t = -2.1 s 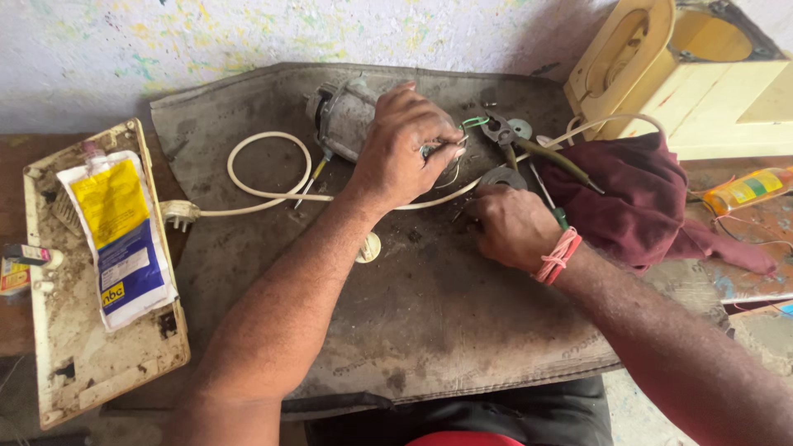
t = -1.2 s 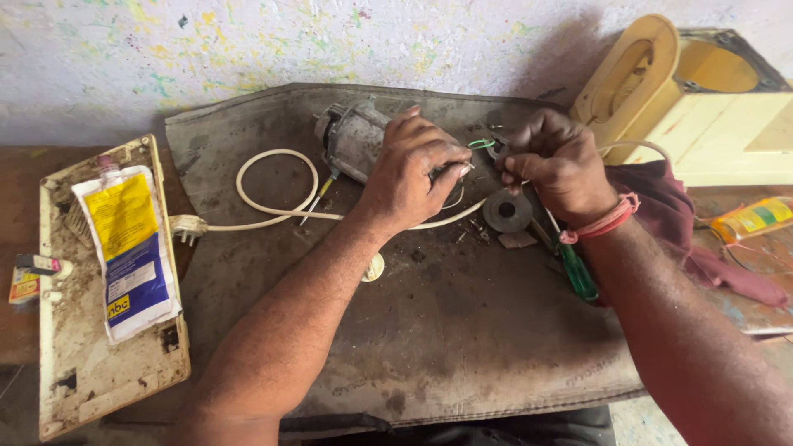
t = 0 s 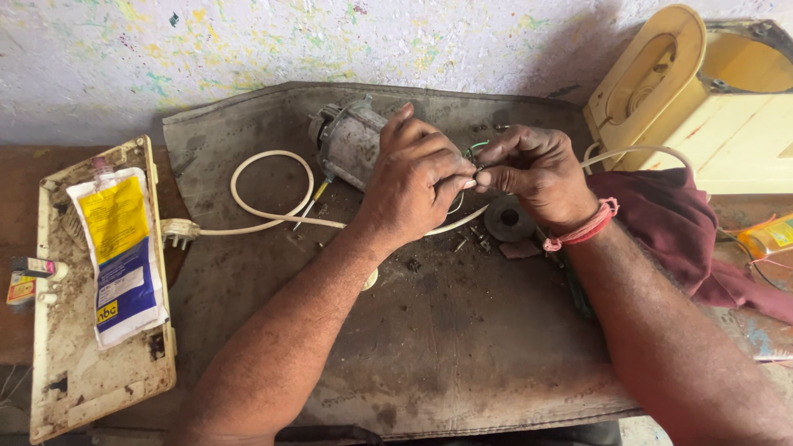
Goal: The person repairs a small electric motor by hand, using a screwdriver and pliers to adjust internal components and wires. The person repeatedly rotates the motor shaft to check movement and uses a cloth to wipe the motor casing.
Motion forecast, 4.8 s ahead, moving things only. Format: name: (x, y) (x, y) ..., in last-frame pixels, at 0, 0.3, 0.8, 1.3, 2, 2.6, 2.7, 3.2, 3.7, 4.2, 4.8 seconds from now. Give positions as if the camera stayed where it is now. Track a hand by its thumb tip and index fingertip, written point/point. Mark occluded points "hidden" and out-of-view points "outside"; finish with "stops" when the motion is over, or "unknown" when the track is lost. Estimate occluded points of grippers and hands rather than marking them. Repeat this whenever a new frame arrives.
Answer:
grey metal electric motor: (367, 149) (367, 149) (367, 149) (367, 149) (367, 149) (373, 153) (371, 155) (371, 152) (376, 154) (372, 173) (369, 168)
left hand: (473, 182)/(468, 176) (475, 182)/(466, 175) (475, 186)/(464, 178) (477, 184)/(463, 179) (421, 131)/(423, 124) (362, 128)/(332, 101) (361, 125)/(336, 99) (351, 143)/(346, 95) (356, 128)/(339, 102) (358, 115)/(314, 163) (360, 219)/(324, 98)
right hand: (485, 177)/(488, 162) (486, 186)/(489, 172) (486, 183)/(492, 176) (485, 192)/(493, 183) (512, 151)/(495, 140) (474, 207)/(464, 191) (476, 224)/(443, 197) (440, 241)/(433, 192) (440, 227)/(433, 221) (444, 229)/(431, 220) (448, 233)/(427, 212)

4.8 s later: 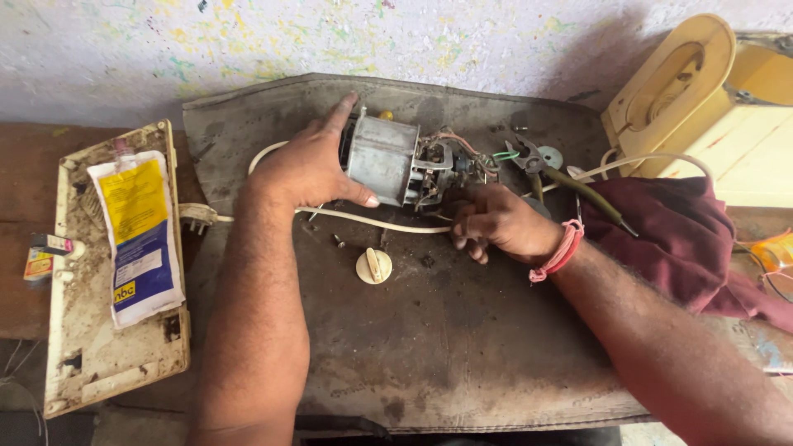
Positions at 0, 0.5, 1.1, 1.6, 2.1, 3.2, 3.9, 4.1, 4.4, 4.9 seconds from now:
grey metal electric motor: (390, 161) (392, 144) (390, 149) (408, 152) (413, 148) (408, 145) (398, 146) (402, 147) stops
left hand: (380, 211)/(348, 91) (381, 150)/(343, 93) (386, 98)/(339, 97) (416, 109)/(364, 95) (434, 152)/(412, 121) (437, 173)/(417, 111) (416, 171)/(414, 110) stops
right hand: (466, 229)/(445, 208) (469, 216)/(449, 180) (471, 212)/(455, 195) (475, 216)/(457, 206) (501, 211)/(487, 199) (477, 149)/(470, 145) (439, 156)/(428, 138) (441, 156)/(425, 141) (436, 159)/(428, 149) (436, 148)/(435, 138)

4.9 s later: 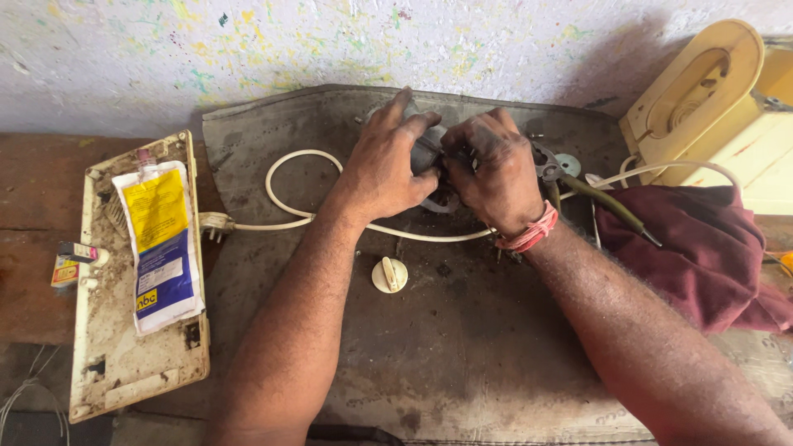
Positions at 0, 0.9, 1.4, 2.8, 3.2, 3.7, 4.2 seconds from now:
left hand: (432, 178)/(431, 114) (448, 161)/(448, 128) (447, 161)/(449, 148) stops
right hand: (452, 156)/(452, 146) (485, 165)/(465, 141) (519, 141)/(506, 112) (512, 141)/(505, 108) stops

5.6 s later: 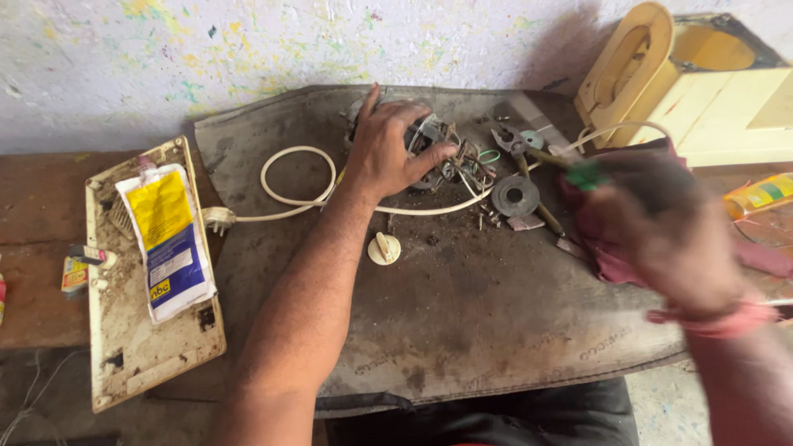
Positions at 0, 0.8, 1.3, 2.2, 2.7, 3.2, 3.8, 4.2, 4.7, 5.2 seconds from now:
green-handled screwdriver: (577, 171) (482, 170) (491, 166) (496, 157) stops
right hand: (605, 196)/(597, 171) (494, 187)/(493, 164) (494, 175)/(516, 175) (487, 168)/(513, 159) (488, 169)/(512, 147) (492, 167)/(517, 143) (496, 167)/(518, 149) (494, 166)/(520, 147) (495, 172)/(515, 144) (493, 169)/(521, 148)

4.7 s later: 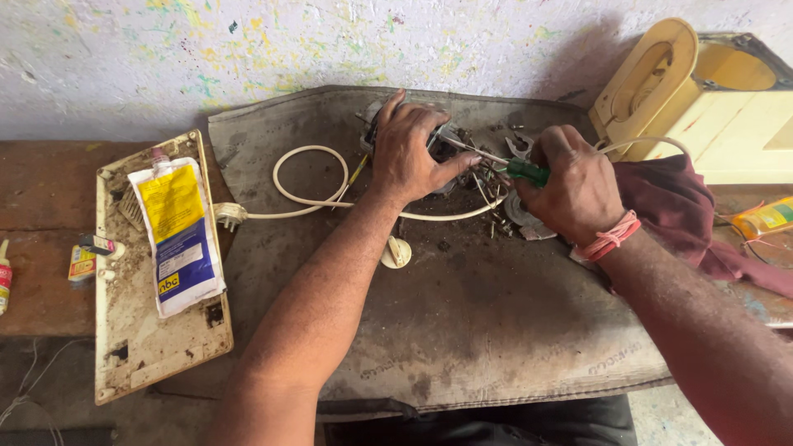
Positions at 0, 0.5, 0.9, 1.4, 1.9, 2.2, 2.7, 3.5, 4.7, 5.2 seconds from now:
right hand: (514, 181)/(535, 154) (512, 178)/(540, 158) (509, 178)/(536, 156) (510, 176)/(537, 156) (510, 179)/(533, 160) (508, 171)/(532, 176) (508, 166)/(530, 173) (502, 173)/(516, 196) (498, 181)/(528, 172) (494, 172)/(526, 183)

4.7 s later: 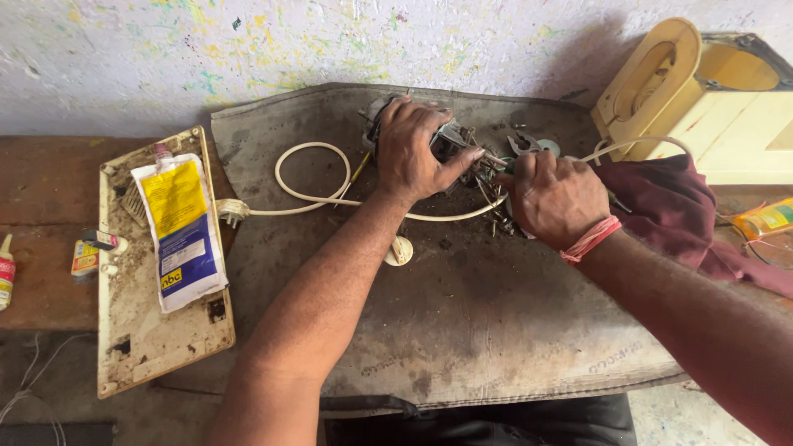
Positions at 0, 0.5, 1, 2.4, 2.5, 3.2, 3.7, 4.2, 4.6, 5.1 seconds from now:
green-handled screwdriver: (511, 166) (511, 164) (513, 164) (511, 162) (510, 161) (505, 162) (494, 226) (483, 222) stops
left hand: (480, 152)/(448, 119) (480, 152)/(447, 117) (478, 149)/(447, 115) (476, 147)/(445, 118) (475, 148)/(444, 118) (472, 143)/(443, 115) (431, 212)/(426, 116) (437, 202)/(426, 117) stops
right hand: (501, 179)/(531, 170) (498, 170)/(529, 181) (509, 181)/(526, 161) (501, 174)/(534, 162) (501, 175)/(534, 162) (495, 173)/(529, 180) (499, 242)/(512, 227) (495, 240)/(495, 217) stops

